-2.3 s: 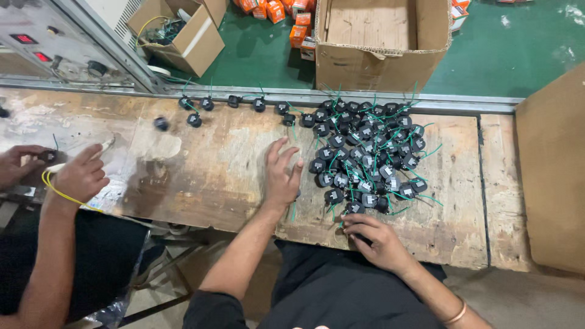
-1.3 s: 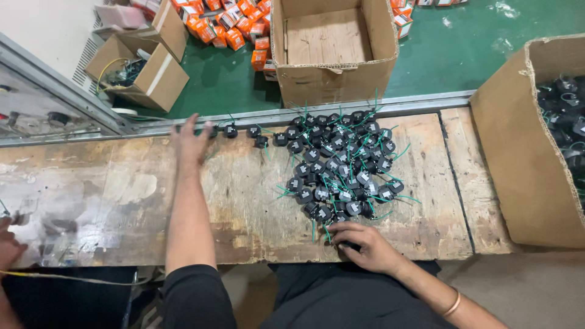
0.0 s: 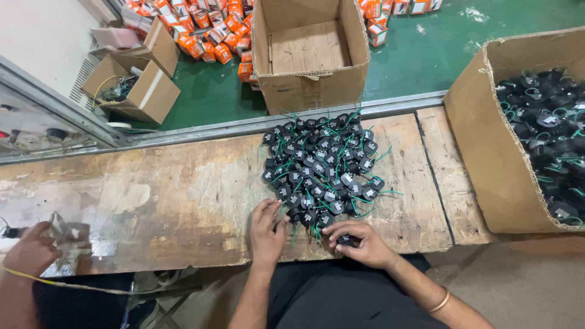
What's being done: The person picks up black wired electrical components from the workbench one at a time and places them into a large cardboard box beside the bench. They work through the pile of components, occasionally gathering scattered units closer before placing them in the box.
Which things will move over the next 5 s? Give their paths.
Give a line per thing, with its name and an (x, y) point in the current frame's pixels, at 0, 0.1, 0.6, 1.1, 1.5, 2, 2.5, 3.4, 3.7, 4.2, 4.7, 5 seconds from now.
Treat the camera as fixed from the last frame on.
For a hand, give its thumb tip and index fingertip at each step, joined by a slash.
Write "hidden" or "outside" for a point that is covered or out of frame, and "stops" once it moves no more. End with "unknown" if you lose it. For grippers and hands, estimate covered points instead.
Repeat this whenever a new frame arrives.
bunch of black wired components: (347, 240) (346, 242) (346, 228) (346, 230) (334, 228) (350, 232) (355, 224) (357, 224) (360, 215) (361, 219) (360, 224) (370, 218)
black wired component: hidden hidden hidden hidden (182, 142) (182, 142) (182, 142) (231, 181) (330, 193) hidden hidden hidden
left hand: (287, 217)/(282, 203) (280, 209)/(278, 198) (292, 199)/(286, 190) (330, 231)/(337, 223) (339, 232)/(328, 227) (340, 227)/(342, 222) (219, 188)/(187, 182) (239, 197)/(234, 191) (347, 206)/(345, 198) (349, 218)/(357, 206) (356, 223)/(342, 212) (286, 173)/(276, 167)
right hand: (340, 249)/(334, 242) (338, 250)/(332, 243) (335, 239)/(330, 222) (334, 235)/(333, 216) (337, 236)/(330, 209) (343, 236)/(342, 221) (344, 231)/(344, 212) (345, 228)/(341, 217) (349, 224)/(350, 197) (354, 231)/(352, 211) (349, 232)/(347, 216) (352, 228)/(361, 217)

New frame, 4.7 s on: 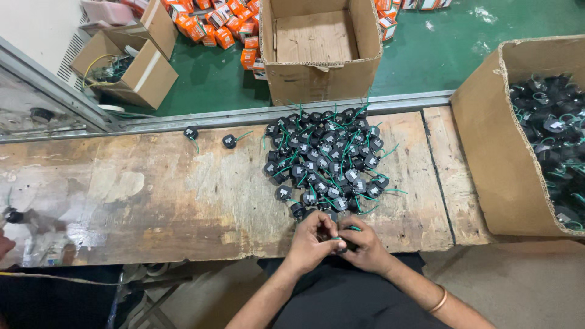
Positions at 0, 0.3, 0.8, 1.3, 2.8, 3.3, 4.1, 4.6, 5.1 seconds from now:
bunch of black wired components: (347, 243) (358, 238) (350, 243) (355, 244) hidden hidden hidden hidden hidden
left hand: (343, 243)/(330, 229) (274, 187)/(263, 180) (248, 127)/(238, 114) (272, 168)/(267, 149) (301, 231)/(303, 224) (299, 233)/(303, 227) (304, 230)/(301, 215) (302, 230)/(295, 206) (298, 226)/(291, 205)
right hand: (335, 249)/(334, 233) (338, 247)/(349, 235) (334, 254)/(342, 240) (337, 255)/(346, 242) unknown

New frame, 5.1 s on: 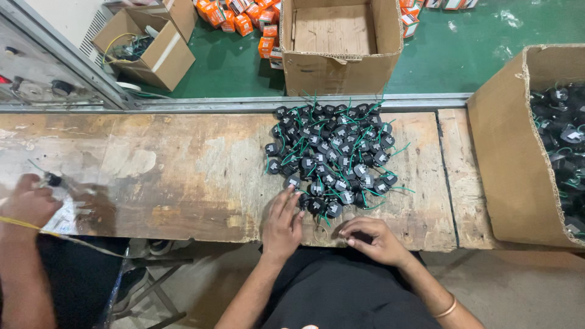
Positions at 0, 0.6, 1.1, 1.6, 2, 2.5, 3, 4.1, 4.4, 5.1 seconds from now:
bunch of black wired components: hidden (291, 184) (291, 184) (291, 184) (289, 184) (288, 185) (299, 212) (341, 234) (350, 226) (349, 226)
left hand: (300, 213)/(296, 192) (343, 320)/(382, 281) outside/(373, 321) (350, 266)/(370, 250) (313, 216)/(290, 192) (290, 196)/(292, 188) (299, 206)/(301, 200) (335, 229)/(331, 226) (301, 204)/(297, 191) (288, 211)/(289, 199)
right hand: (350, 241)/(346, 235) (395, 325)/(333, 264) outside/(345, 299) (326, 259)/(318, 254) (345, 249)/(339, 225) (340, 232)/(334, 224) (337, 234)/(332, 215) (333, 240)/(332, 222) (335, 234)/(341, 220) (337, 232)/(334, 217)

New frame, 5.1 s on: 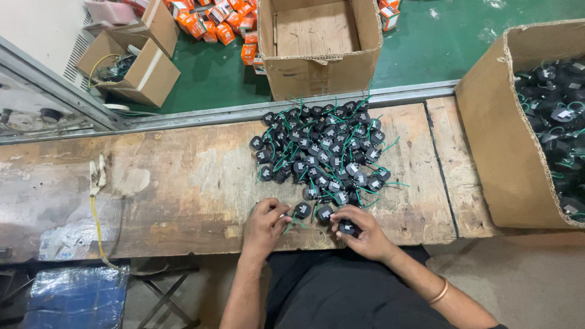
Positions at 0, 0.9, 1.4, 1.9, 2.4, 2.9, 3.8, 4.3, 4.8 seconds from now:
bunch of black wired components: (348, 228) (345, 232) (346, 232) (344, 237) (348, 223) (346, 223) (343, 236) (343, 232) (361, 226)
black wired component: (303, 210) (303, 210) (303, 210) (303, 210) (303, 210) (307, 217) (337, 240) hidden hidden
left hand: (287, 218)/(287, 205) (328, 225)/(334, 220) (340, 242)/(335, 235) (337, 232)/(338, 231) (269, 202)/(264, 188) (295, 205)/(292, 196) (334, 226)/(336, 221) (340, 230)/(329, 230) (299, 202)/(291, 193)
right hand: (337, 234)/(333, 219) (335, 242)/(332, 218) (332, 247)/(331, 224) (332, 251)/(333, 230) (339, 233)/(335, 209) (340, 234)/(332, 231) (337, 246)/(334, 223) (334, 240)/(335, 224) (343, 239)/(349, 226)

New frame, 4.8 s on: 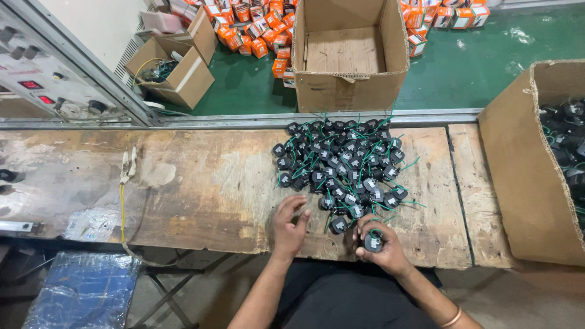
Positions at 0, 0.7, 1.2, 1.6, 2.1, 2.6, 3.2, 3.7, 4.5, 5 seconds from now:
bunch of black wired components: (373, 242) (363, 255) (362, 254) (362, 254) (363, 253) (367, 254) (362, 252) (360, 256) (369, 239) (369, 240)
left hand: (314, 212)/(308, 202) (327, 220)/(328, 198) (323, 220)/(324, 209) (328, 221)/(319, 213) (315, 220)/(312, 213) (360, 246)/(360, 236) (346, 250)/(342, 243) (350, 249)/(346, 248) (322, 213)/(315, 189) (323, 199)/(327, 183)
right hand: (355, 254)/(361, 241) (344, 264)/(355, 255) (343, 262)/(354, 253) (344, 261)/(353, 252) (345, 261)/(348, 246) (349, 259)/(347, 240) (348, 262)/(351, 243) (346, 262)/(345, 242) (366, 249)/(354, 228) (365, 252)/(351, 232)

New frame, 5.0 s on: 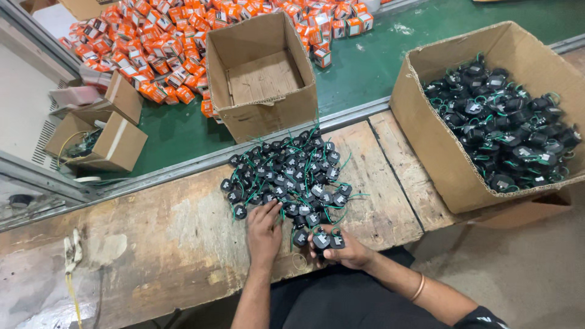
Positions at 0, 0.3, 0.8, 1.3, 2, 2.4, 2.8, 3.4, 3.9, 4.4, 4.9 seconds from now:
left hand: (279, 217)/(277, 202) (263, 207)/(262, 199) (270, 191)/(263, 181) (289, 232)/(285, 227) (312, 251)/(301, 246) (257, 224)/(252, 219) (268, 221)/(262, 212) (263, 239)/(262, 228) (308, 249)/(307, 242) (310, 254)/(307, 248) (275, 234)/(268, 231)
right hand: (326, 254)/(311, 239) (328, 253)/(313, 239) (329, 254)/(314, 239) (328, 246)/(313, 231) (324, 255)/(313, 236) (326, 254)/(315, 232) (334, 244)/(320, 224) (334, 243)/(321, 224) (328, 254)/(316, 225) (331, 252)/(321, 226) (334, 248)/(321, 224)

